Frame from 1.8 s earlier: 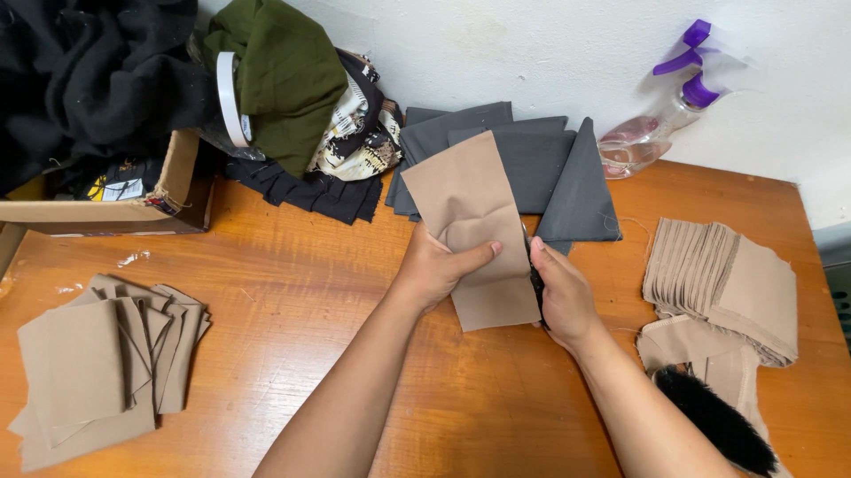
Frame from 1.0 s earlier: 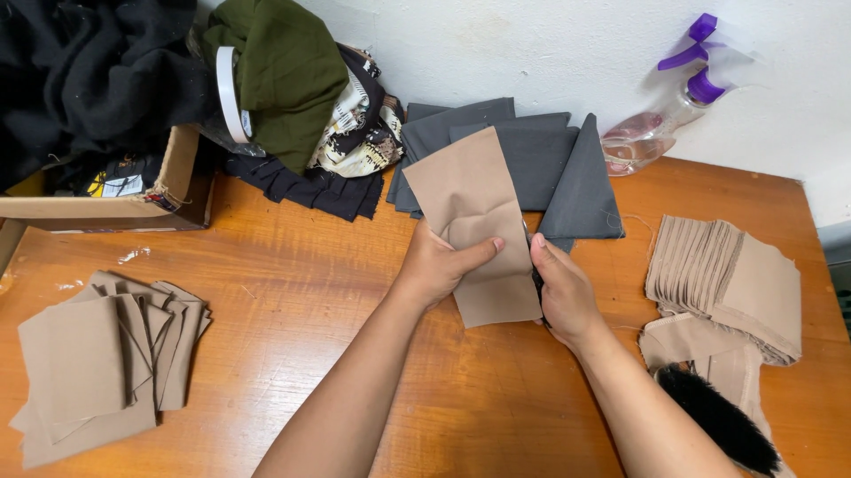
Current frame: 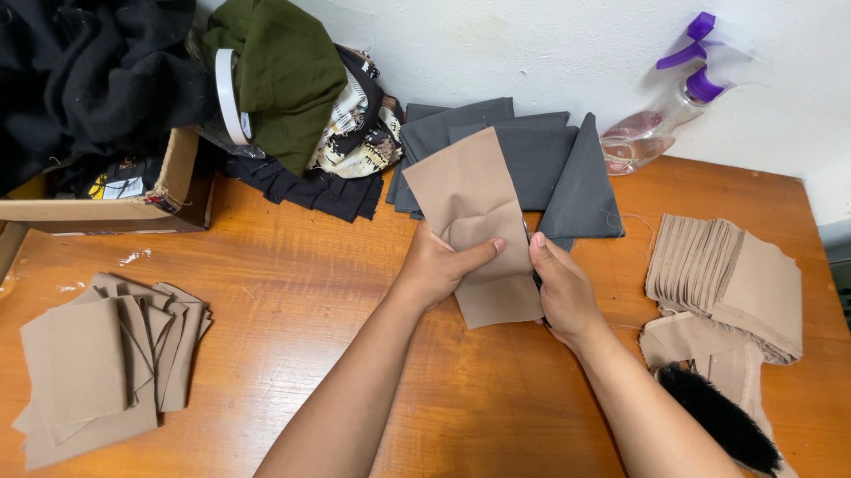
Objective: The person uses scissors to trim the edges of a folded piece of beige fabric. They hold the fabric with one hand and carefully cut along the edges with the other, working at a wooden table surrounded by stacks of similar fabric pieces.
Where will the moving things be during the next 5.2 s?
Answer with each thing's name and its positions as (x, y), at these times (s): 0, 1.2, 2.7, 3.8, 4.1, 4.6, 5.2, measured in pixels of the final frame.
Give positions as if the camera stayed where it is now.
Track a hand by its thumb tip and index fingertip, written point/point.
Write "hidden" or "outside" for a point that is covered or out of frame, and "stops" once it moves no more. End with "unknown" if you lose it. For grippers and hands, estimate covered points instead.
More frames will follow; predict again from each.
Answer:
beige fabric piece: (475, 224) (483, 230) (491, 230) stops
left hand: (506, 250)/(486, 202) (514, 263)/(498, 210) (509, 254)/(498, 212) (510, 255)/(500, 217) stops
right hand: (544, 230)/(500, 238) (550, 229)/(504, 242) (559, 227)/(511, 254) (555, 231)/(513, 257) (554, 230)/(513, 253) (556, 227)/(514, 253) (557, 232)/(520, 258)

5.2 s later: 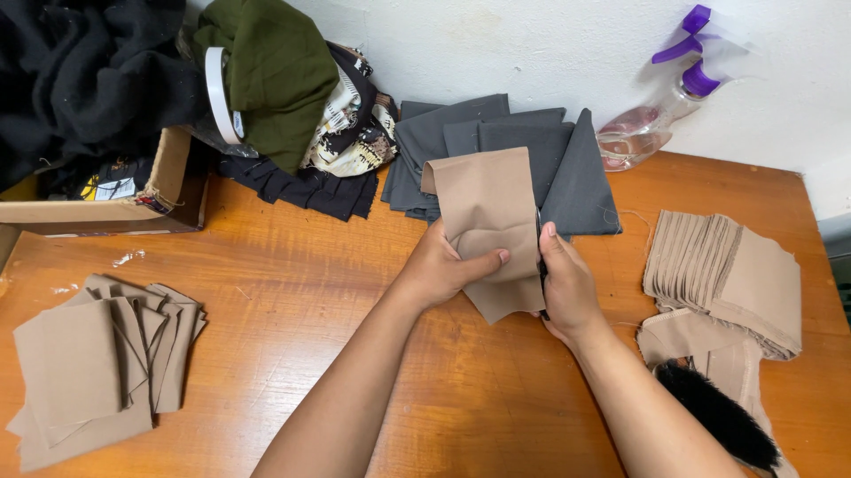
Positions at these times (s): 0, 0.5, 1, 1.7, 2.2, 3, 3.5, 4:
beige fabric piece: (489, 230) (494, 233) (494, 233) (498, 236) (498, 236) (448, 210) (435, 229) (442, 224)
left hand: (511, 261)/(501, 217) (510, 267)/(506, 221) (514, 267)/(507, 221) (514, 274)/(511, 225) (513, 276)/(510, 227) (405, 178)/(438, 165) (384, 175)/(418, 144) (433, 189)/(471, 173)
right hand: (553, 228)/(517, 255) (558, 219)/(514, 239) (560, 218)/(514, 229) (566, 221)/(518, 223) (564, 219)/(518, 220) (500, 267)/(539, 261) (510, 260)/(547, 262) (513, 259)/(553, 261)

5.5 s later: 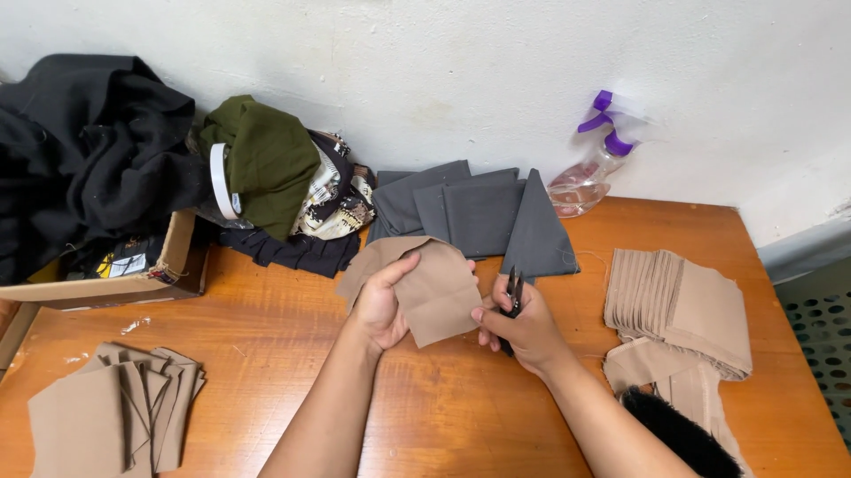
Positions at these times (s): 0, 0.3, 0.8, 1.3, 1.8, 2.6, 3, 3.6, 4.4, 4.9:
beige fabric piece: (423, 279) (421, 290) (427, 291) (446, 289) (442, 299) (431, 261) (417, 259) (413, 245) (420, 258) (414, 250)
black thread snips (scissors): (511, 305) (510, 309) (507, 320) (533, 308) (525, 306) (516, 314) (507, 313) (492, 318) (510, 301) (495, 315)
left hand: (424, 249)/(460, 252) (390, 247)/(467, 265) (403, 259)/(401, 241) (415, 277)/(419, 250) (357, 229)/(406, 224) (419, 299)/(455, 274) (434, 263)/(447, 244) (458, 290)/(447, 255) (435, 276)/(437, 255) (456, 282)/(437, 246)
right hand: (472, 312)/(508, 310) (470, 317)/(508, 315) (486, 341)/(507, 326) (523, 339)/(531, 318) (515, 342)/(528, 321) (482, 314)/(515, 319) (480, 301)/(498, 318) (495, 285)/(477, 312) (484, 293)/(489, 294) (497, 282)/(470, 307)

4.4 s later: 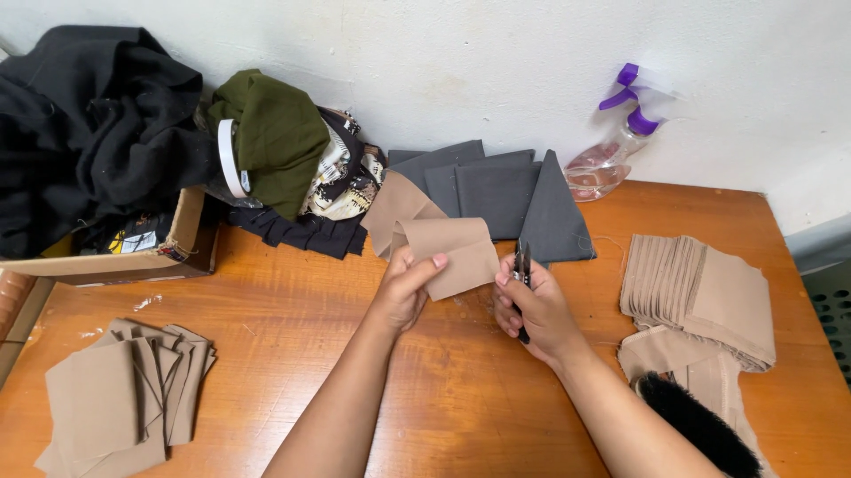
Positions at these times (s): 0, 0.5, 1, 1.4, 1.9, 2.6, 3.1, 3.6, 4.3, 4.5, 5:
black thread snips (scissors): (523, 284) (507, 298) stops
left hand: (446, 258)/(448, 237) (467, 264)/(448, 227) (467, 274)/(462, 242) (462, 281)/(464, 247) (463, 281)/(465, 246) (465, 283)/(466, 248) (465, 284)/(468, 250) (469, 286)/(472, 251) stops
right hand: (496, 276)/(501, 277) (509, 264)/(481, 290) (507, 263)/(491, 294) (508, 262)/(499, 296) (508, 260)/(501, 297) stops

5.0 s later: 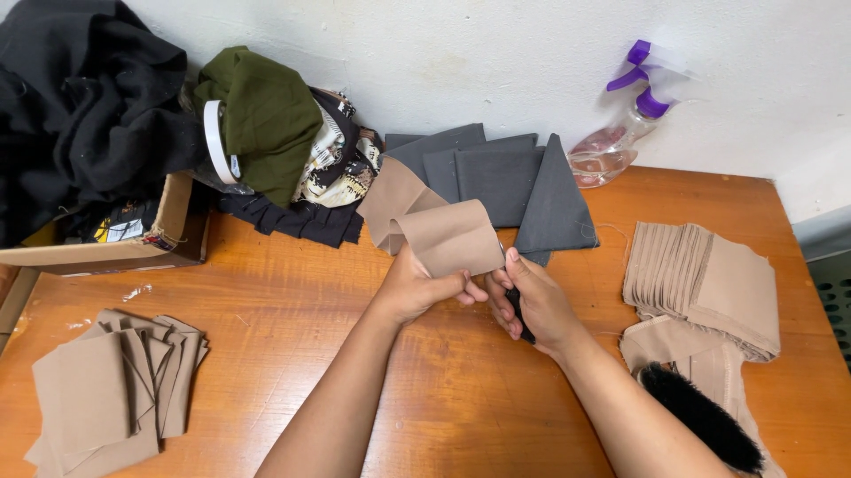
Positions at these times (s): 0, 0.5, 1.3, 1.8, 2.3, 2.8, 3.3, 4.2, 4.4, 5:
left hand: (470, 280)/(474, 236) (470, 280)/(471, 234) (471, 289)/(482, 251) stops
right hand: (513, 248)/(509, 287) (515, 246)/(507, 283) (515, 246)/(508, 285) (515, 246)/(507, 286) (516, 247)/(507, 286) (514, 249)/(507, 287) (514, 244)/(507, 282) (517, 244)/(504, 299) (517, 249)/(494, 293) (514, 255)/(476, 278)

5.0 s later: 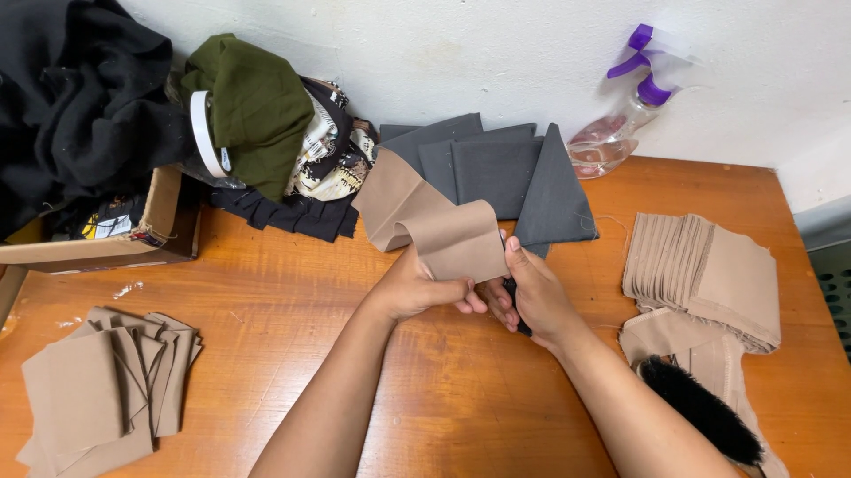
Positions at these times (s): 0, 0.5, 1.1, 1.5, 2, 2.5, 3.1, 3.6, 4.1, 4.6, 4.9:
black thread snips (scissors): (512, 284) (514, 284) (513, 283) (514, 284) (516, 277) (523, 264) (532, 261) (523, 263) (521, 264) (508, 280) (508, 282)
left hand: (471, 287)/(483, 250) (470, 288)/(483, 245) (473, 291)/(483, 245) (474, 291)/(489, 245) (472, 289)/(484, 249) (456, 237)/(474, 226) (455, 233)/(448, 212) (461, 230)/(451, 199) (474, 232)/(469, 201) (493, 237)/(484, 225) (486, 237)/(495, 257)
right hand: (512, 248)/(474, 272) (515, 246)/(474, 275) (515, 241)/(480, 285) (514, 240)/(475, 278) (520, 243)/(482, 265) (505, 244)/(500, 245) (530, 232)/(505, 238) (494, 252)/(495, 250) (493, 254)/(498, 251) (513, 244)/(494, 269) (512, 240)/(495, 275)

